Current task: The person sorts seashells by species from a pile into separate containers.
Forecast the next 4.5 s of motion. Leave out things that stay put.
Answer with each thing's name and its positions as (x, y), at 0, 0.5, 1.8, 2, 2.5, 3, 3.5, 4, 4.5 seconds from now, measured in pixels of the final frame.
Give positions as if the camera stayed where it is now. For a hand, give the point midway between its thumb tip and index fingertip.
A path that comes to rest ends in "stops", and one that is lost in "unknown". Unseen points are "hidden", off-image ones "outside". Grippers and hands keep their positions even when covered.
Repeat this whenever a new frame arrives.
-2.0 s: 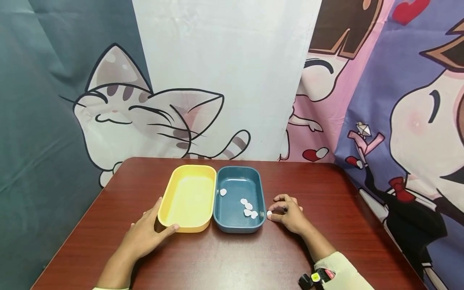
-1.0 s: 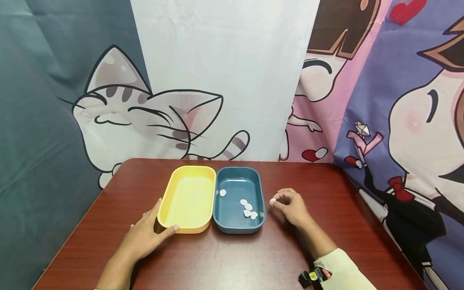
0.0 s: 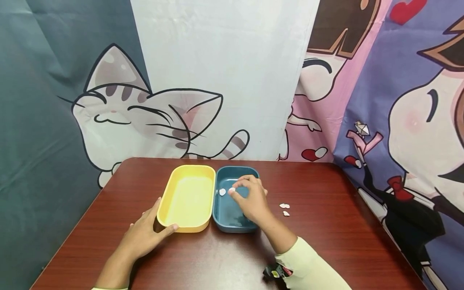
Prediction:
small white seashell: (232, 190) (202, 194) (183, 215) stops
right hand: (229, 192) (201, 195) (221, 190) (234, 190) (266, 194) (282, 201) (286, 206) (285, 210) (284, 214)

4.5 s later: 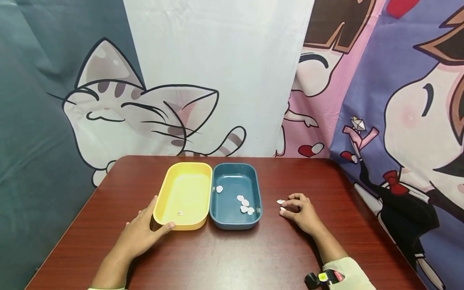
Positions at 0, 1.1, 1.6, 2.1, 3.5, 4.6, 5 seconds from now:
small pointed white seashell: (283, 209) (284, 208) (284, 199) (271, 187) (207, 184) (203, 203) (203, 203)
right hand: (281, 210) (283, 210) (283, 201) (269, 189) (205, 185) (202, 184) (215, 182)

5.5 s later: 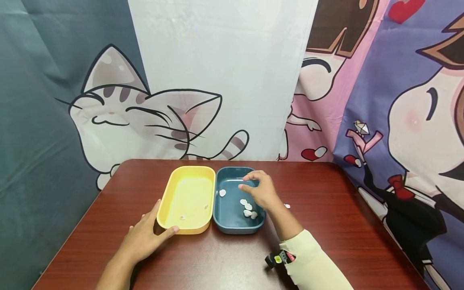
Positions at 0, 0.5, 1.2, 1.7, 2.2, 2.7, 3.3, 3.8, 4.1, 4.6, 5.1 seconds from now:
small white seashell: (283, 205) (283, 205) (283, 205) (283, 205) (283, 206) (283, 205) (282, 201) (279, 195) (274, 188) (255, 181) (233, 182)
right hand: (241, 185) (267, 183) (281, 197) (282, 204) (281, 206) (281, 207) (281, 203) (278, 196) (273, 190) (254, 182) (231, 184)

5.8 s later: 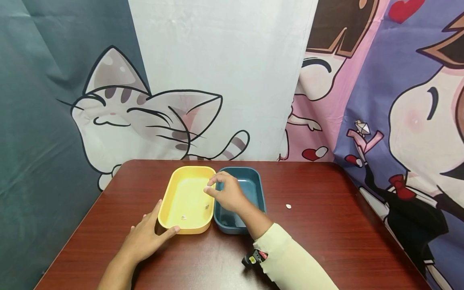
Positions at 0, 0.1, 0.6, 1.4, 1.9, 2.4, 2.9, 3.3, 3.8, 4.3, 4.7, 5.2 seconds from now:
small white seashell: (207, 188) (204, 188) (203, 222) (203, 222) (203, 222) hidden hidden hidden hidden hidden hidden hidden
right hand: (205, 190) (203, 190) (202, 189) (222, 188) (241, 188) (257, 193) (275, 195) (282, 196) (289, 204) (287, 208) stops

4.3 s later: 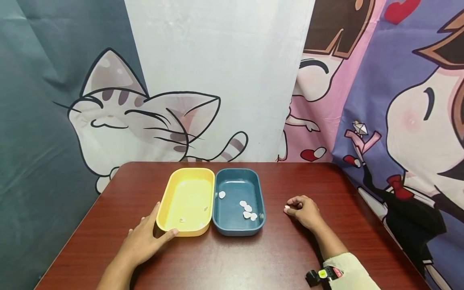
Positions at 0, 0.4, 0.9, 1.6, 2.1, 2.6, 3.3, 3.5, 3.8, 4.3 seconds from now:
small oval white seashell: (287, 208) (287, 208) (287, 208) (287, 209) (287, 207) (287, 202) (281, 186) (274, 183) (260, 180) (234, 180)
right hand: (286, 209) (287, 210) (287, 210) (286, 211) (287, 210) (288, 204) (281, 188) (275, 185) (260, 183) (234, 184)

